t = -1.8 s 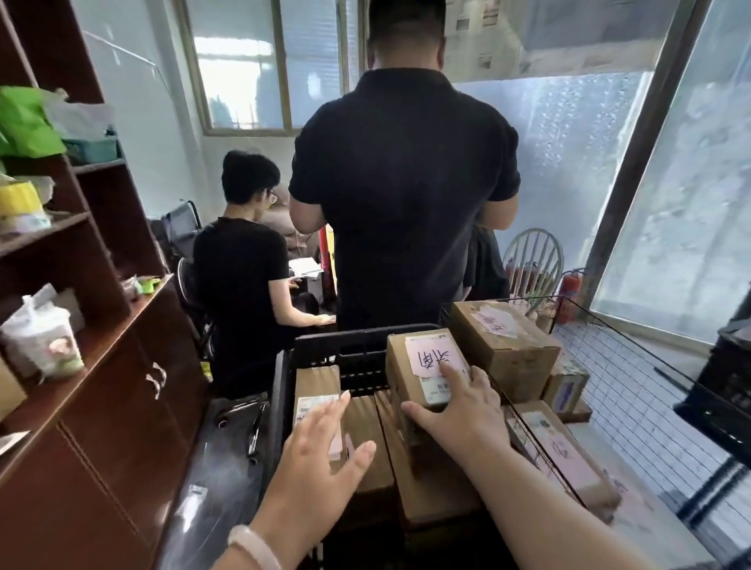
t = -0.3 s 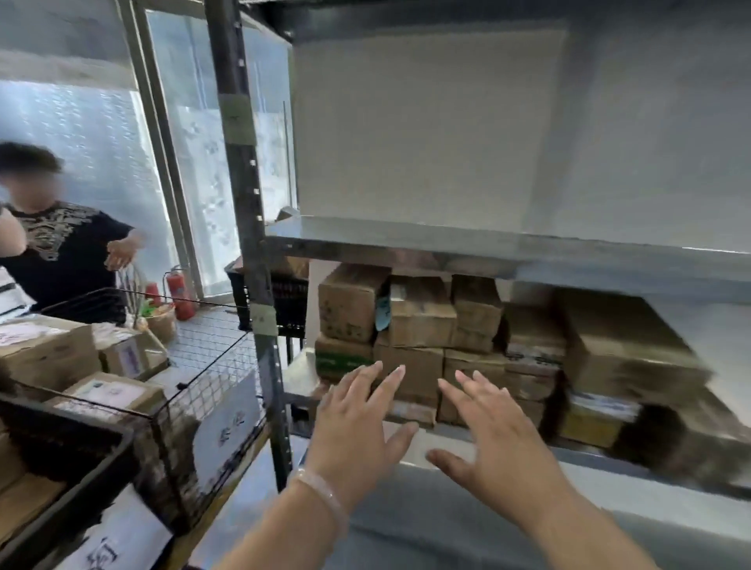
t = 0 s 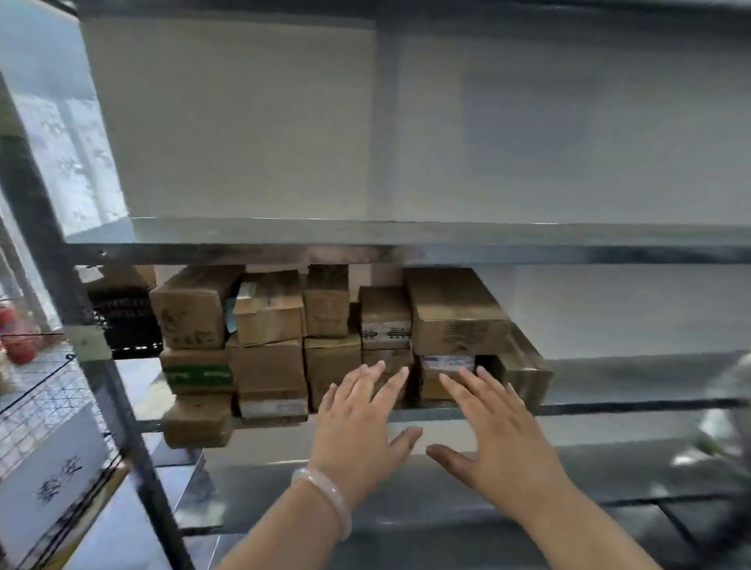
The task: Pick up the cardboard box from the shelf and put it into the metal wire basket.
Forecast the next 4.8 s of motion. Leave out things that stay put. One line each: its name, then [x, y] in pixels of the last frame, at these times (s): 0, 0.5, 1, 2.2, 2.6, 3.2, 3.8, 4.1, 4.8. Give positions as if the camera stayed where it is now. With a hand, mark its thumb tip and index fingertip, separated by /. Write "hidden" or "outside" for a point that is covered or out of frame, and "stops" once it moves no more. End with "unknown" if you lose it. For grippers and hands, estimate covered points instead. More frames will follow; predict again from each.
POP MART cardboard box with flower drawing: [519, 364] [519, 364] [519, 364] [586, 345] [601, 349] [451, 433] [175, 517] [97, 440] outside
left hand: [420, 420]/[404, 357] [541, 411]/[531, 363] [553, 378]/[536, 348] [618, 348]/[586, 324] [630, 374]/[608, 341] [594, 484]/[451, 426] outside [129, 467]/outside outside
right hand: [425, 440]/[443, 363] [548, 415]/[569, 366] [556, 372]/[564, 345] [642, 349]/[621, 340] [706, 373]/[669, 345] outside/[557, 430] outside/[261, 501] [191, 500]/[159, 401] outside

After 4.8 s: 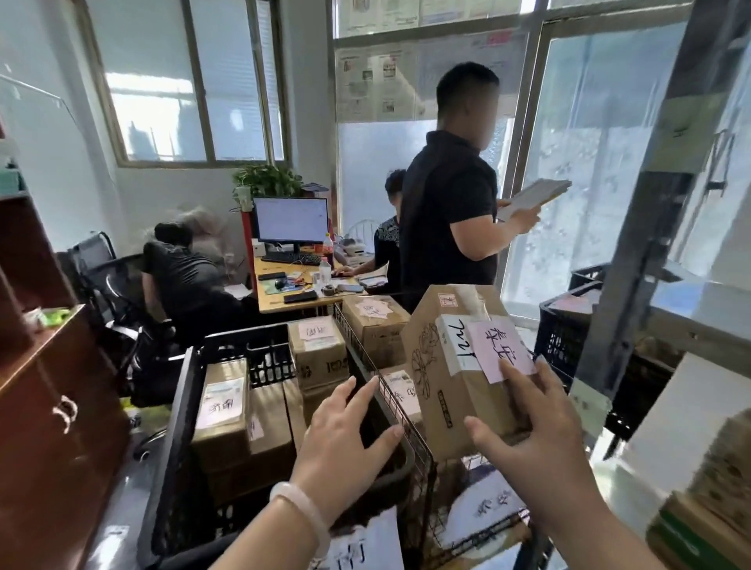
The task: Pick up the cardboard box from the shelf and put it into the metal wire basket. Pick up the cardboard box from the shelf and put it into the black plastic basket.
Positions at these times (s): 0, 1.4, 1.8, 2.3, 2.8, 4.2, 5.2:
POP MART cardboard box with flower drawing: [466, 367] [476, 352] [475, 358] [454, 365] [454, 381] hidden hidden
left hand: [398, 420]/[373, 369] [428, 363]/[414, 331] [432, 361]/[419, 331] [432, 360]/[419, 330] [444, 365]/[433, 335] unknown
right hand: [470, 429]/[503, 362] [473, 366]/[490, 339] [473, 370]/[488, 346] [453, 376]/[460, 350] [459, 412]/[459, 362] unknown

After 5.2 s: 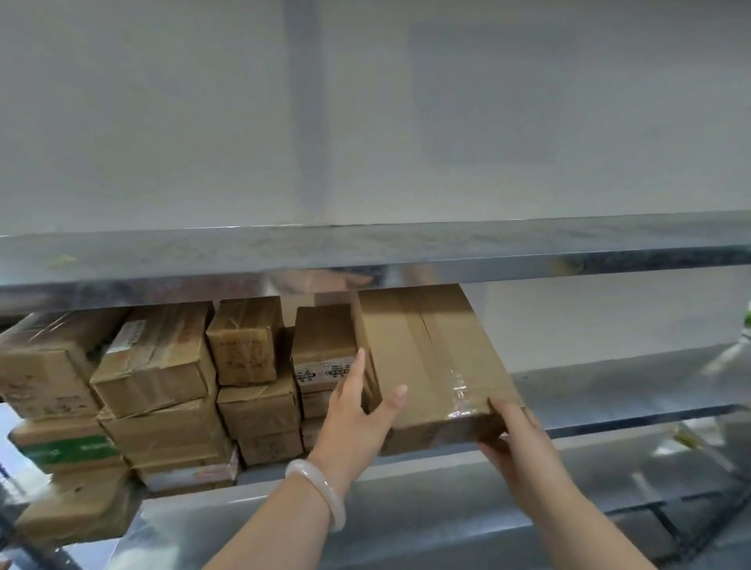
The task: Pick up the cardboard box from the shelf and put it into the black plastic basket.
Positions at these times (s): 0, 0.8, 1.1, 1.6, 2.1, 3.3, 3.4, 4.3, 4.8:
large flat cardboard box with yellow and red tape: [432, 367] [496, 460] [505, 528] outside outside hidden hidden outside outside
left hand: [404, 384]/[363, 343] [534, 513]/[412, 408] [481, 521]/[410, 445] outside outside unknown
right hand: [488, 402]/[487, 402] [503, 507]/[553, 422] outside/[547, 481] outside outside unknown

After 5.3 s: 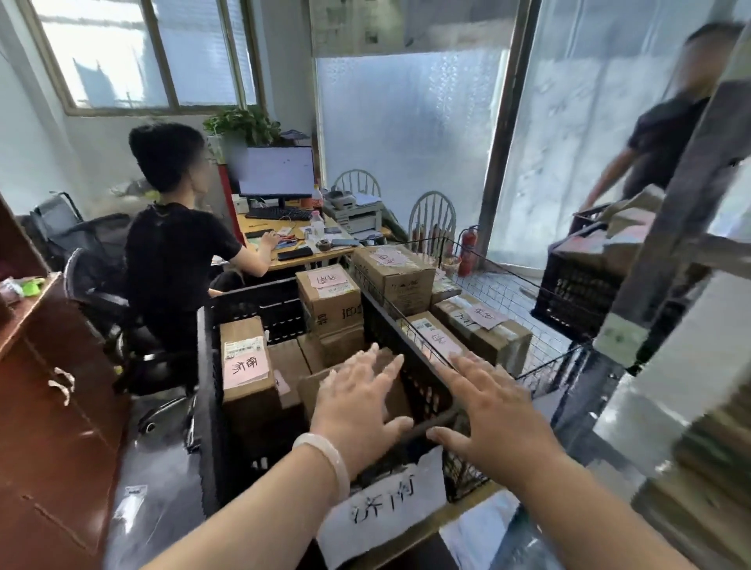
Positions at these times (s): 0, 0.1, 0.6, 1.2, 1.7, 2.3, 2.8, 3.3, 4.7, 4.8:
small cardboard box with white and blue tape: hidden hidden hidden hidden hidden hidden hidden outside [242, 327] [244, 325]
left hand: [413, 412]/[399, 346] [448, 432]/[439, 360] outside unknown
right hand: [423, 422]/[435, 349] [460, 448]/[482, 369] outside unknown

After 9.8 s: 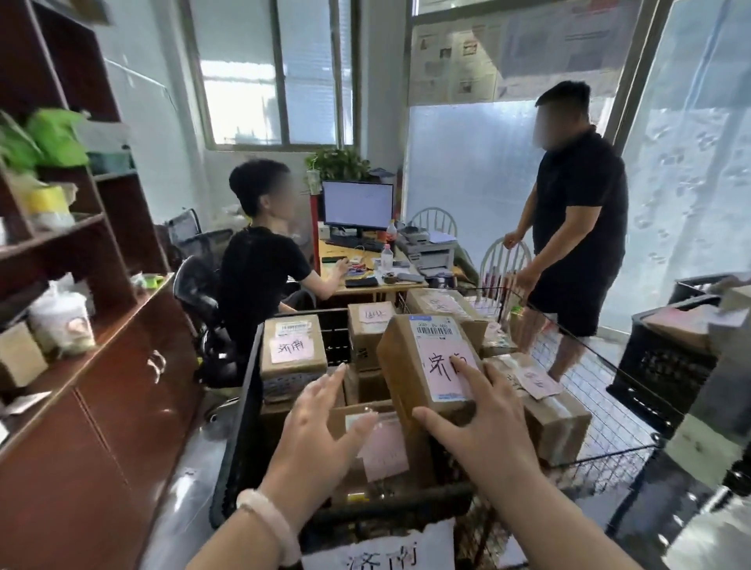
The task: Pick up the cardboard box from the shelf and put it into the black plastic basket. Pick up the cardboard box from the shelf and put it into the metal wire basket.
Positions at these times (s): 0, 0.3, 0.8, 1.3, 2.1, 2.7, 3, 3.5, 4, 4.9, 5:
small cardboard box with yellow tape: [429, 370] [392, 302] [376, 295] [375, 301] stops
left hand: [373, 410]/[342, 358] [356, 386]/[330, 351] [360, 374]/[343, 343] [424, 382]/[409, 332] unknown
right hand: [417, 412]/[452, 353] [378, 312]/[406, 286] [371, 312]/[386, 279] [437, 399]/[447, 335] unknown

